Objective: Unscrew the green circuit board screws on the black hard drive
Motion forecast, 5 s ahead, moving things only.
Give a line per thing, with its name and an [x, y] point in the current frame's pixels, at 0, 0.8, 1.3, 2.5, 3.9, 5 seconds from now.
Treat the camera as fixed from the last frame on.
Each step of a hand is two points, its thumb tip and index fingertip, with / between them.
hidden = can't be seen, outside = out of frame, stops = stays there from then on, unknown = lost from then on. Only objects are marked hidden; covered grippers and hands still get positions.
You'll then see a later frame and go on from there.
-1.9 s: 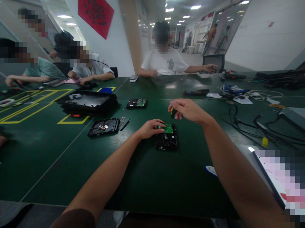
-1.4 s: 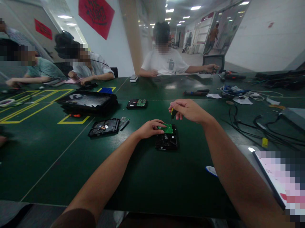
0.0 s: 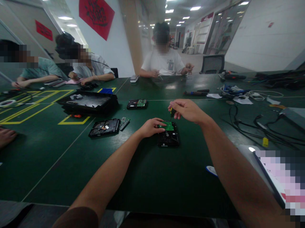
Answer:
right hand: [170, 103]/[169, 110] [171, 104]/[169, 106] [170, 105]/[172, 106] [169, 103]/[170, 104] [172, 101]/[168, 104] [174, 99]/[169, 102]

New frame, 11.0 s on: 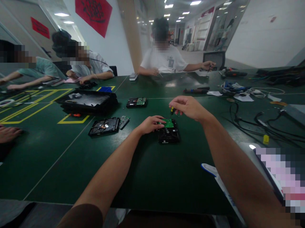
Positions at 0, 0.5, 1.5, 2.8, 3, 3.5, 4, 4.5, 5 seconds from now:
right hand: [170, 104]/[170, 107] [171, 103]/[173, 105] [172, 101]/[169, 101] [172, 101]/[169, 103] [171, 102]/[172, 105] [172, 101]/[170, 104] [173, 98]/[169, 102] [173, 100]/[172, 104] [172, 101]/[172, 105]

